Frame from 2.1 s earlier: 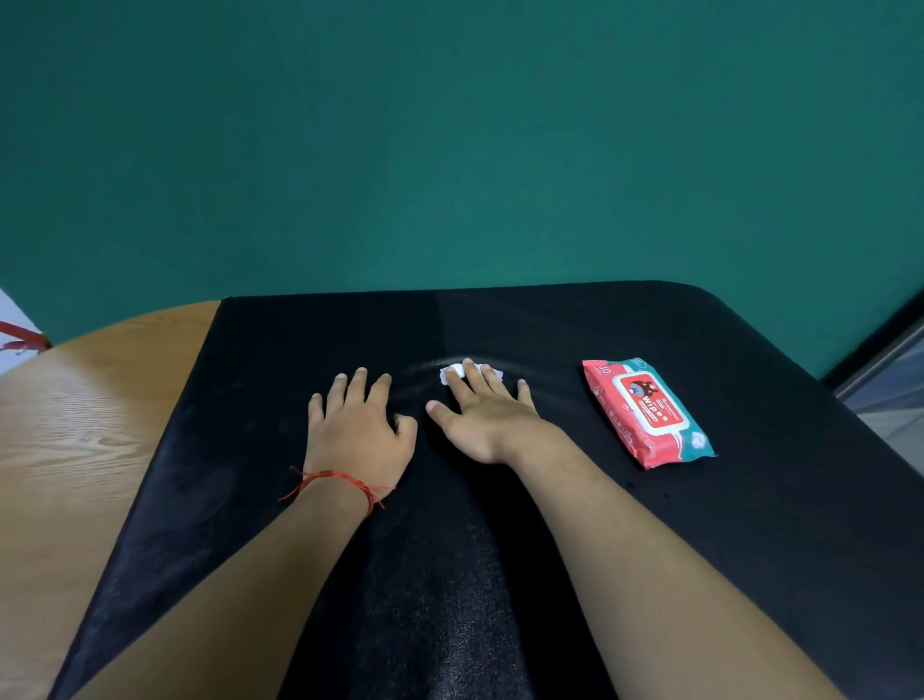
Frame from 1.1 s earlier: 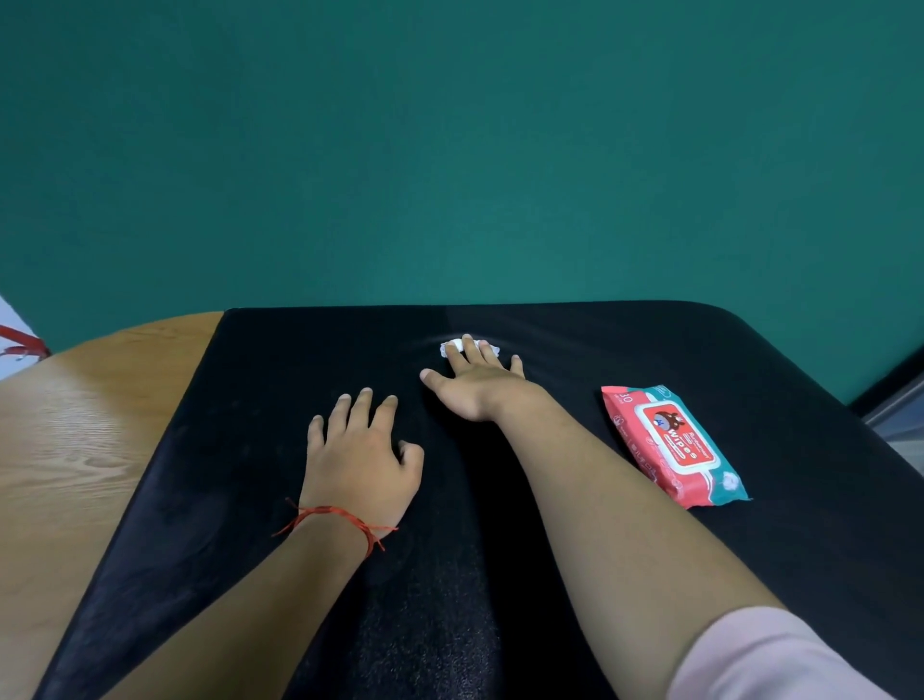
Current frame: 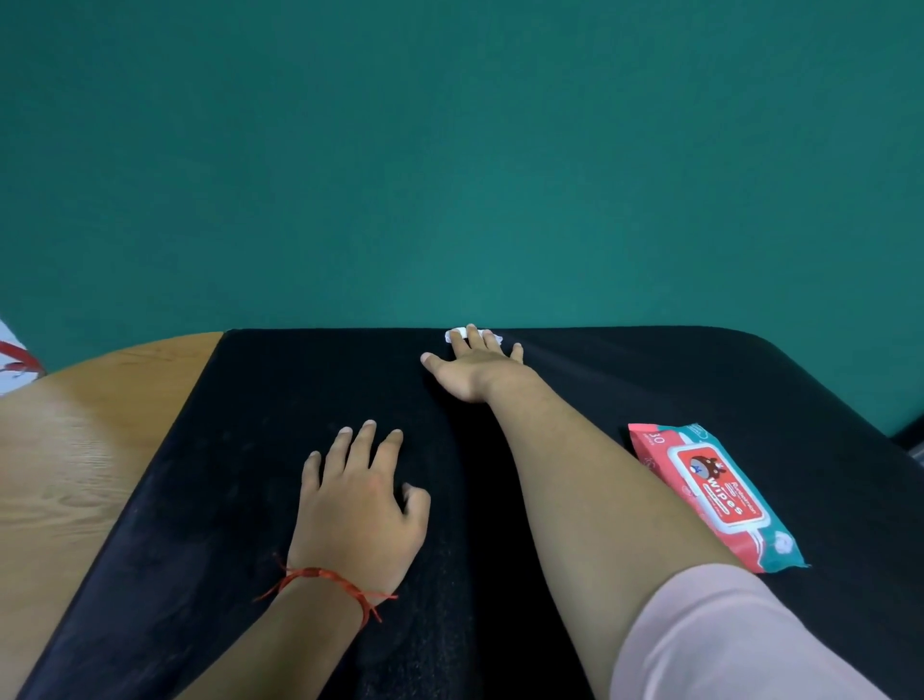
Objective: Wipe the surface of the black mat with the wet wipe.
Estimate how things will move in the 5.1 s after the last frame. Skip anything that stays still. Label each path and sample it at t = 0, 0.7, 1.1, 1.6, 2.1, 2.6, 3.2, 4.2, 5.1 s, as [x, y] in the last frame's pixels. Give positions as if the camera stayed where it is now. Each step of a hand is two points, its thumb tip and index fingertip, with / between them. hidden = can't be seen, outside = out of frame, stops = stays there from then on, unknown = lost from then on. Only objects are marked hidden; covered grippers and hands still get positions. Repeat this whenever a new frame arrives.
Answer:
white wet wipe: [474, 336] [500, 329] [499, 335] [513, 352] [526, 373] [536, 396] [521, 360] [538, 414] [562, 467]
right hand: [428, 353]/[452, 332] [480, 345]/[489, 327] [499, 352]/[491, 333] [504, 375]/[500, 348] [514, 400]/[511, 369] [521, 425]/[518, 389] [487, 383]/[498, 356] [506, 443]/[517, 403] [527, 513]/[536, 459]

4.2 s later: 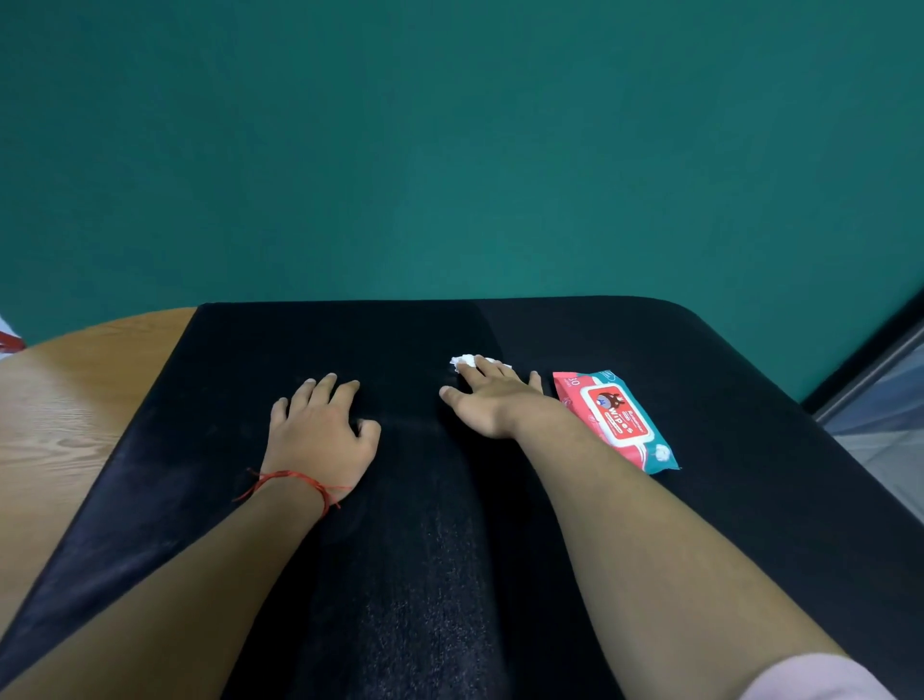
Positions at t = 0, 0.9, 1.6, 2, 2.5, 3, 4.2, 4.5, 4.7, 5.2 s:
white wet wipe: [475, 364] [490, 401] [498, 421] [479, 375] [495, 416] [509, 468] [503, 447] [515, 498] [525, 532] [544, 605]
right hand: [446, 386]/[459, 357] [459, 435]/[472, 399] [466, 459]/[481, 415] [440, 400]/[462, 365] [458, 456]/[476, 413] [471, 521]/[488, 461] [457, 491]/[486, 433] [467, 564]/[491, 487] [479, 609]/[497, 521] outside/[517, 592]

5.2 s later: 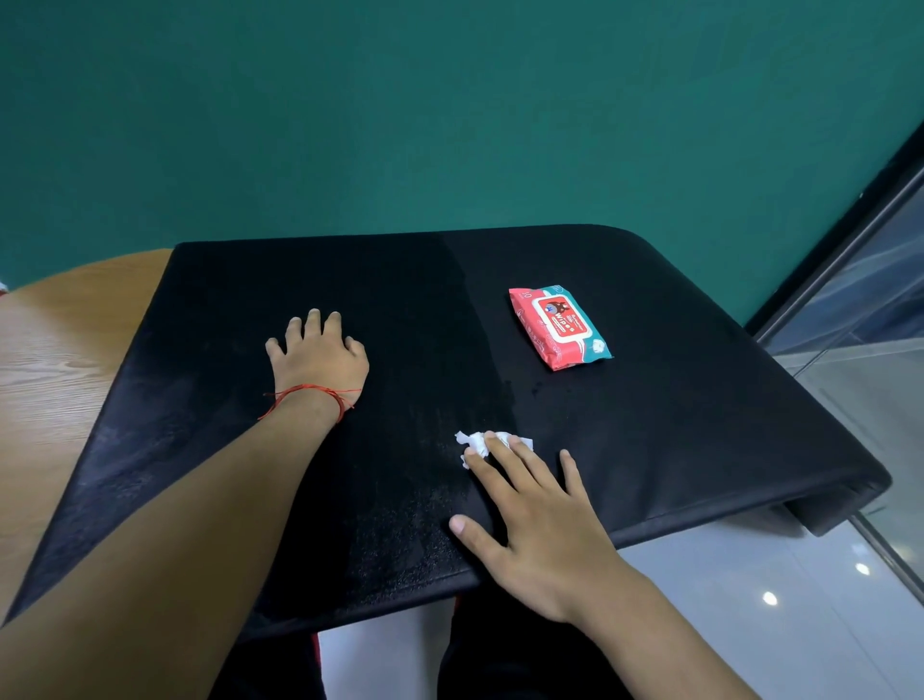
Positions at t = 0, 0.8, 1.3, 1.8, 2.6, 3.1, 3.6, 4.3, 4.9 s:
white wet wipe: [491, 445] [467, 397] [472, 464] [486, 512] [412, 541] [496, 505] [510, 542] [480, 435] [284, 458]
left hand: [346, 339]/[331, 317] [346, 340]/[332, 319] [346, 340]/[331, 319] [346, 339]/[330, 320] [346, 339]/[330, 320] [345, 340]/[329, 320] [345, 339]/[329, 319] [343, 339]/[328, 316] [191, 348]/[194, 322]
right hand: [460, 514]/[472, 441] [420, 445]/[448, 386] [438, 544]/[449, 465] [455, 608]/[460, 517] [366, 674]/[382, 551] [467, 588]/[476, 501] [487, 640]/[494, 541] [442, 503]/[464, 426] [207, 554]/[262, 456]

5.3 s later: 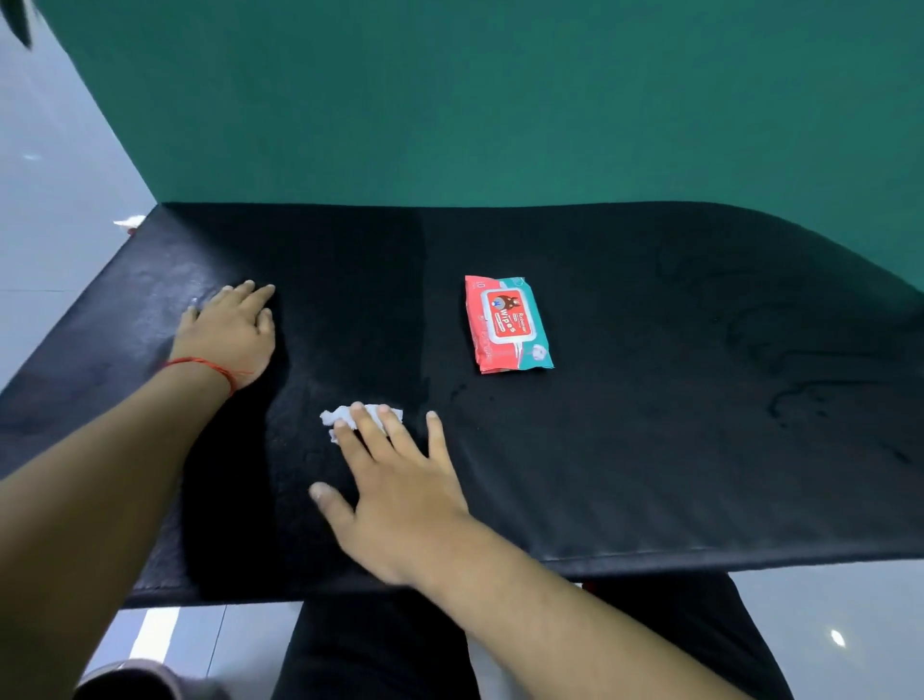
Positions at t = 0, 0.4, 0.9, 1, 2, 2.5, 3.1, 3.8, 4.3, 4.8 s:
white wet wipe: [361, 419] [391, 430] [411, 429] [415, 428] [425, 527] [394, 558] [321, 555] [465, 541] [445, 462] [443, 417]
pink and teal wet wipes pack: [507, 322] [507, 322] [500, 313] [457, 293] [307, 310] stops
left hand: [261, 312]/[265, 288] [472, 297]/[438, 283] [528, 332]/[482, 279] [485, 316]/[439, 266] [347, 378]/[351, 357] stops
right hand: [318, 482]/[342, 414] [350, 501]/[367, 426] unknown

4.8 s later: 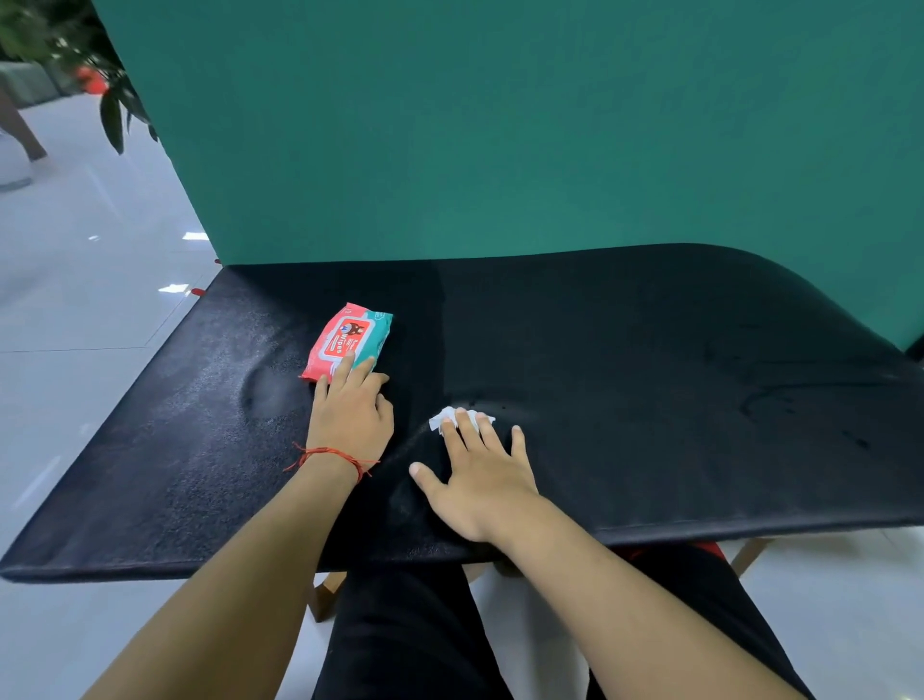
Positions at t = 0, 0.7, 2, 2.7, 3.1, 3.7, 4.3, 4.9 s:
white wet wipe: [461, 420] [458, 382] [455, 353] [452, 323] [452, 304] [450, 286] [451, 271] [450, 261]
left hand: [379, 394]/[382, 377] [378, 398]/[381, 380] [378, 398]/[380, 383] [408, 399]/[408, 372] [408, 400]/[409, 378] [408, 402]/[409, 383] [404, 391]/[410, 382] [435, 332]/[437, 309]
right hand: [418, 461]/[449, 413] [415, 414]/[447, 377] [418, 378]/[446, 347] [426, 340]/[445, 318] [423, 321]/[446, 300] [422, 302]/[444, 284] [423, 286]/[443, 270] [423, 275]/[443, 260]

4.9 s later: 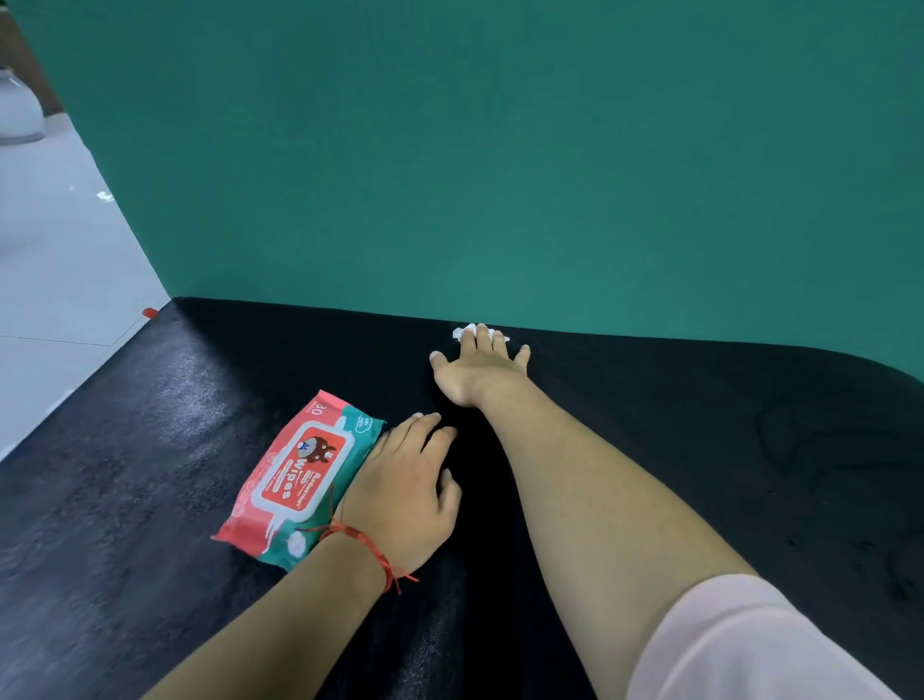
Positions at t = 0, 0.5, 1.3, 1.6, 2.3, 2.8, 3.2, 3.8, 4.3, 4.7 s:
white wet wipe: [481, 333] [472, 327] [499, 329] [514, 330] [524, 343] [525, 362] [526, 380] [529, 361] [531, 371] [532, 402]
right hand: [441, 352]/[470, 327] [421, 342]/[462, 320] [469, 340]/[484, 322] [486, 342]/[505, 321] [485, 362]/[510, 335] [482, 387]/[510, 355] [482, 412]/[510, 374] [483, 382]/[514, 355] [494, 396]/[519, 365] [491, 430]/[521, 392]

